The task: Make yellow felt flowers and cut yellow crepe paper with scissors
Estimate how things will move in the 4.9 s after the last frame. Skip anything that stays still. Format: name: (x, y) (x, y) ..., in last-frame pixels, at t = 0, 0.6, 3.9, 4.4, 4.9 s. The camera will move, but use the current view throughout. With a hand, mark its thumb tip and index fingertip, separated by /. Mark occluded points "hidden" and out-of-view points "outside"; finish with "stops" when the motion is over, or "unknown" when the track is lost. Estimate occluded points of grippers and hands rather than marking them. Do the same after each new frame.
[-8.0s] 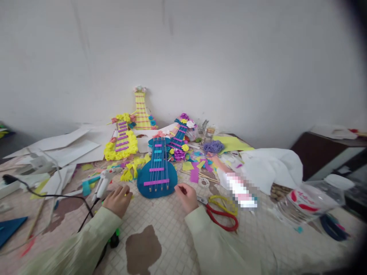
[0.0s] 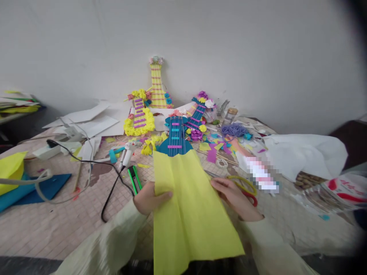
yellow crepe paper sheet: (188, 208) (178, 182) (193, 184) (194, 184) (190, 188)
red and yellow handled scissors: (232, 186) (232, 186) (217, 268) outside outside
left hand: (173, 194)/(171, 197) (158, 176)/(154, 179) (182, 201)/(181, 192) (185, 196)/(189, 183) (184, 208)/(184, 198)
right hand: (215, 181)/(210, 185) (202, 174)/(201, 176) outside outside outside

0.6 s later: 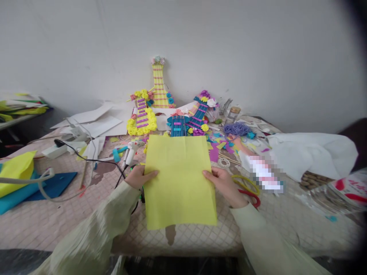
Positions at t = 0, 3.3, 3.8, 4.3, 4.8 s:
yellow crepe paper sheet: (179, 180) (194, 183) (195, 182) (192, 187) (213, 160)
red and yellow handled scissors: (242, 186) (218, 265) outside (204, 274) (228, 251)
left hand: (160, 175)/(157, 178) (184, 199)/(183, 190) (187, 194)/(190, 181) (186, 206)/(185, 196) (202, 149)/(206, 140)
right hand: (204, 172)/(202, 175) outside outside outside outside/(208, 257)

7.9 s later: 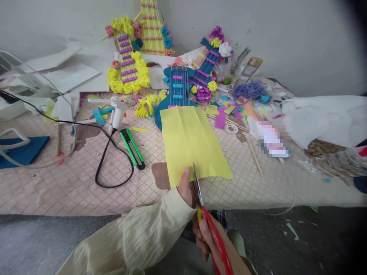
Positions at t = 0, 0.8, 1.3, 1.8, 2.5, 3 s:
left hand: (188, 165)/(192, 156) (183, 165)/(187, 155) (184, 165)/(189, 157) (181, 165)/(185, 156) (181, 166)/(185, 155) (181, 169)/(188, 161)
right hand: (197, 219)/(187, 225) (200, 219)/(193, 227) (197, 216)/(194, 228) (195, 218)/(189, 221) (195, 216)/(193, 227) (197, 217)/(191, 223)

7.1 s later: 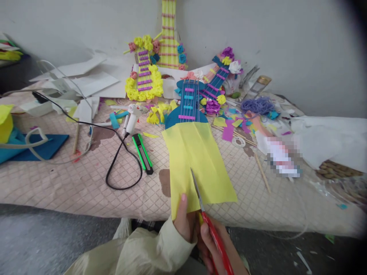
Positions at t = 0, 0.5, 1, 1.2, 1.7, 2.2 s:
yellow crepe paper sheet: (198, 166) (197, 169) (197, 172) (197, 173) (199, 174) (199, 176)
red and yellow handled scissors: (204, 214) (209, 220) (208, 218) (208, 218) (209, 217) (211, 218)
right hand: (199, 223)/(198, 239) (209, 228)/(202, 243) unknown

